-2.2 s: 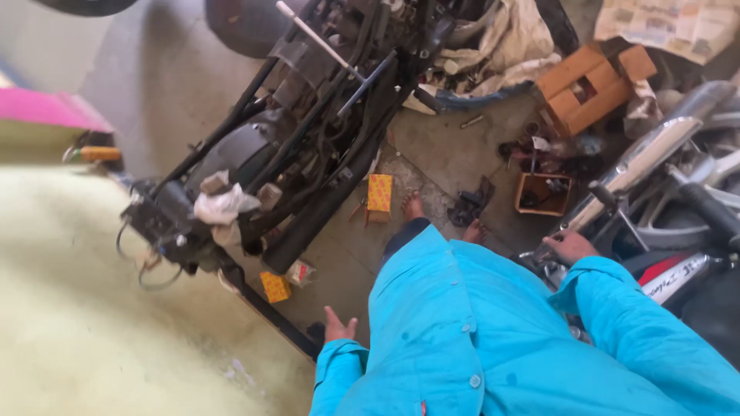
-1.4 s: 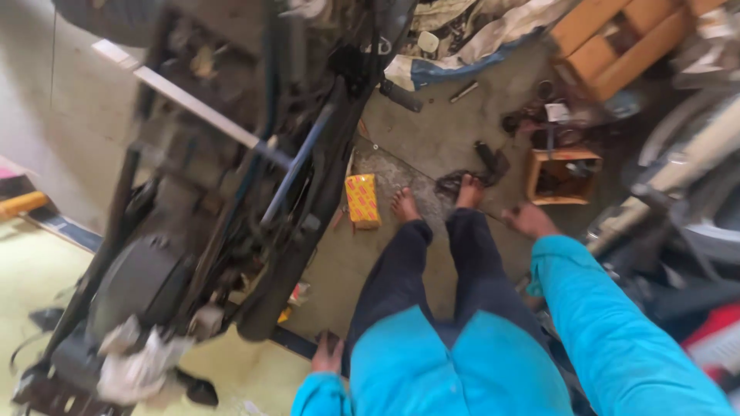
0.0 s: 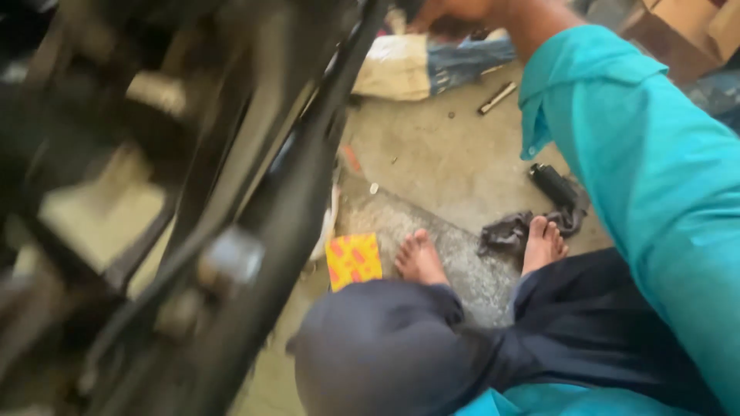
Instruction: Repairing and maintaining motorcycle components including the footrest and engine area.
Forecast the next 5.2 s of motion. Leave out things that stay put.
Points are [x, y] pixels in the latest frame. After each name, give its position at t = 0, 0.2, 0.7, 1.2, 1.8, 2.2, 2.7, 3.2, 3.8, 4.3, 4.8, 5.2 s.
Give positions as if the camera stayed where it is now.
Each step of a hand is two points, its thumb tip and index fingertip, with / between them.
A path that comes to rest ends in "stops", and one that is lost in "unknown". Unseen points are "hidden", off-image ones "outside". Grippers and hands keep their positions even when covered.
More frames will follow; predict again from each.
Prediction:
pliers with whitish handles: hidden hidden [325, 255] [325, 255] [325, 255] [344, 177] [338, 123] [400, 55] [394, 40] [395, 50] [399, 57] [399, 56]
small yellow box with red print: [354, 261] [354, 261] [354, 261] [343, 290] [333, 317] [333, 310] [332, 301] [332, 290] stops
right hand: [423, 31]/[434, 35] [440, 17]/[446, 22] [446, 7]/[450, 3] [444, 14]/outside [492, 163]/[492, 119] [481, 159]/[480, 125] [470, 160]/[468, 128] [428, 167]/[415, 146] [425, 166]/[398, 142] [414, 148]/[385, 123] [441, 140]/[389, 116] [434, 163]/[402, 127]

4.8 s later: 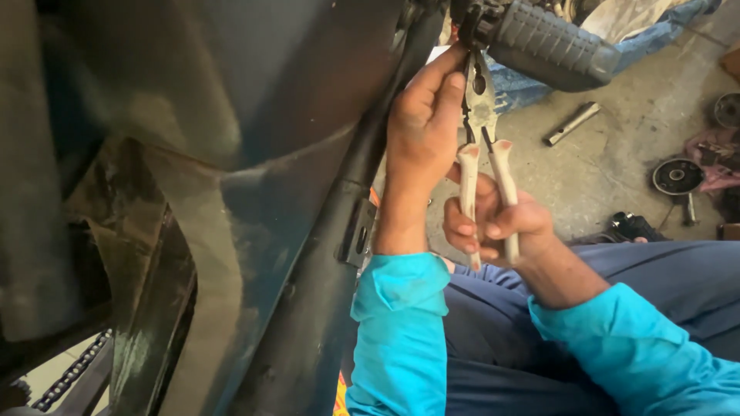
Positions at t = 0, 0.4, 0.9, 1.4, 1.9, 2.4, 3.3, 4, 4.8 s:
pliers with whitish handles: [483, 144] [486, 149] [487, 134] [483, 135] [480, 129] [478, 126] [454, 152] [453, 158] [470, 165]
left hand: [457, 77]/[462, 47] [460, 71]/[461, 48] [459, 78]/[464, 56] [459, 84]/[463, 57] [457, 87]/[462, 59] [455, 88]/[461, 57] [447, 85]/[447, 60] [452, 92]/[452, 63] [462, 88]/[468, 71]
right hand: [502, 232]/[438, 170] [480, 233]/[448, 169] [462, 218]/[439, 173] [440, 215]/[421, 169] [432, 215]/[414, 168] [432, 205]/[419, 167] [445, 224]/[429, 172] [450, 212]/[443, 165] [476, 240]/[459, 196]

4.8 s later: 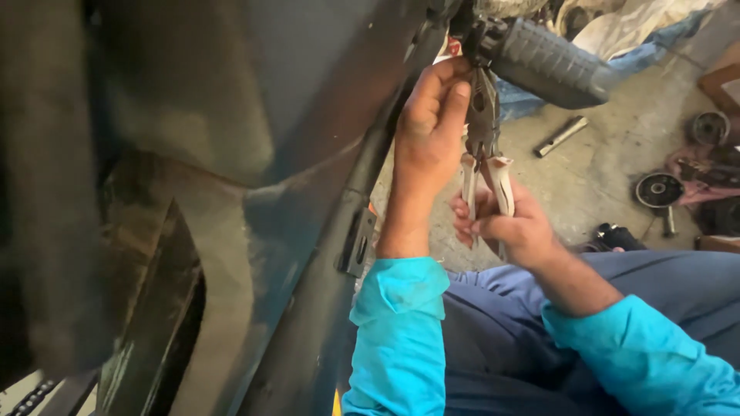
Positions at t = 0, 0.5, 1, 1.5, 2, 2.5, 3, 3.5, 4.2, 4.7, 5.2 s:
pliers with whitish handles: [484, 155] [497, 160] [483, 170] [498, 156] [469, 119] [450, 114] [448, 116] [446, 114] [427, 116] [437, 102] [485, 113]
left hand: [463, 87]/[468, 71] [474, 88]/[483, 67] [465, 79]/[474, 70] [485, 90]/[469, 68] [486, 100]/[460, 88] [467, 91]/[449, 90] [463, 94]/[441, 88] [459, 94]/[436, 79] [429, 93]/[415, 73] [447, 86]/[426, 59] [529, 177]/[513, 105]
right hand: [482, 234]/[463, 192] [524, 228]/[476, 165] [487, 240]/[468, 185] [488, 212]/[482, 176] [468, 173]/[459, 146] [445, 149]/[439, 127] [456, 147]/[443, 136] [477, 178]/[466, 162] [433, 176]/[422, 153] [441, 188]/[433, 157] [468, 174]/[431, 155]

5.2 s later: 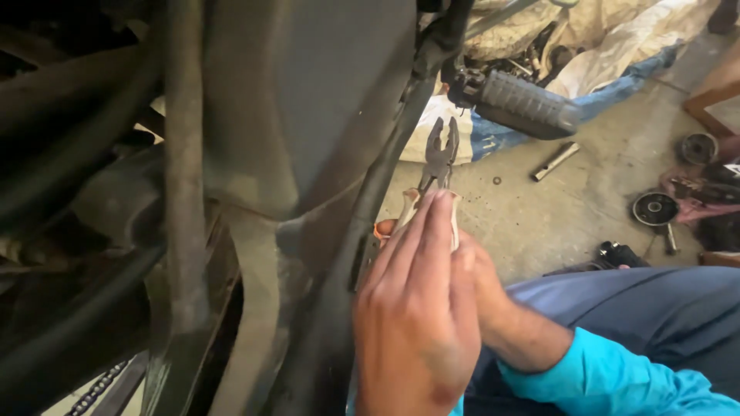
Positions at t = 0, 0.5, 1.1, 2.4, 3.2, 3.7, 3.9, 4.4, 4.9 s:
pliers with whitish handles: [435, 187] [436, 182] [407, 185] [452, 198] [441, 141] [439, 139] [439, 139] [454, 193] [483, 198]
left hand: [463, 251]/[441, 191] [429, 284]/[408, 223] [394, 299]/[376, 236] [435, 166]/[411, 133] [430, 155]/[412, 120] [432, 152]/[415, 117] [437, 151]/[414, 119] [423, 161]/[398, 127] [404, 190]/[385, 151]
right hand: [438, 234]/[403, 220] [434, 256]/[398, 193] [405, 240]/[384, 180] [450, 253]/[440, 212] [424, 201]/[420, 183] [413, 210]/[421, 180] [414, 208]/[422, 185] [465, 258]/[443, 224] [498, 246]/[492, 198]

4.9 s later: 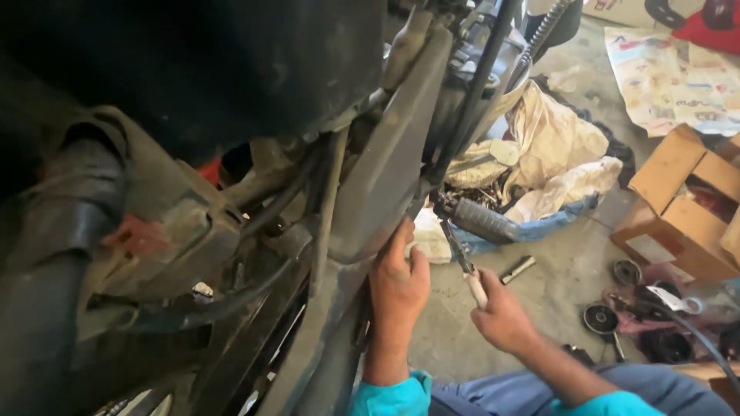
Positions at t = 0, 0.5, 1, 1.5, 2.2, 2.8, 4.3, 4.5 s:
pliers with whitish handles: [468, 270] [492, 257] [449, 288] [457, 285] [428, 258] [425, 221] hidden hidden
left hand: [419, 247]/[409, 221] [412, 240]/[412, 218] [433, 246]/[413, 227] [439, 229]/[437, 213] [483, 230]/[446, 201] [457, 206]/[448, 205] [450, 197]/[459, 202] [446, 197]/[452, 199]
right hand: [480, 308]/[475, 271] [520, 288]/[505, 242] [470, 335]/[436, 303] [459, 328]/[441, 289] [427, 298]/[419, 262] [418, 269]/[405, 260] [454, 235]/[451, 231] [476, 223]/[470, 209]

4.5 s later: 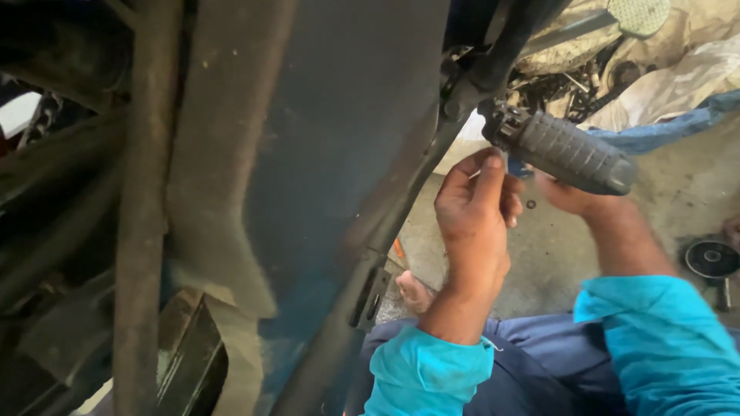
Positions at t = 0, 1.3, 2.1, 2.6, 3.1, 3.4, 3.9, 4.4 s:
left hand: [495, 160]/[506, 157] [469, 152]/[485, 155] [467, 152]/[476, 154] [472, 149]/[483, 150] [475, 147]/[487, 146] [477, 144]/[481, 138] [482, 149]/[486, 150] [483, 153]/[490, 155]
right hand: [539, 169]/[535, 147] [526, 119]/[489, 88] [490, 102]/[479, 110] [460, 143]/[455, 122] [481, 135]/[484, 137] [489, 136]/[485, 120] [462, 139]/[459, 122] [491, 153]/[488, 140]

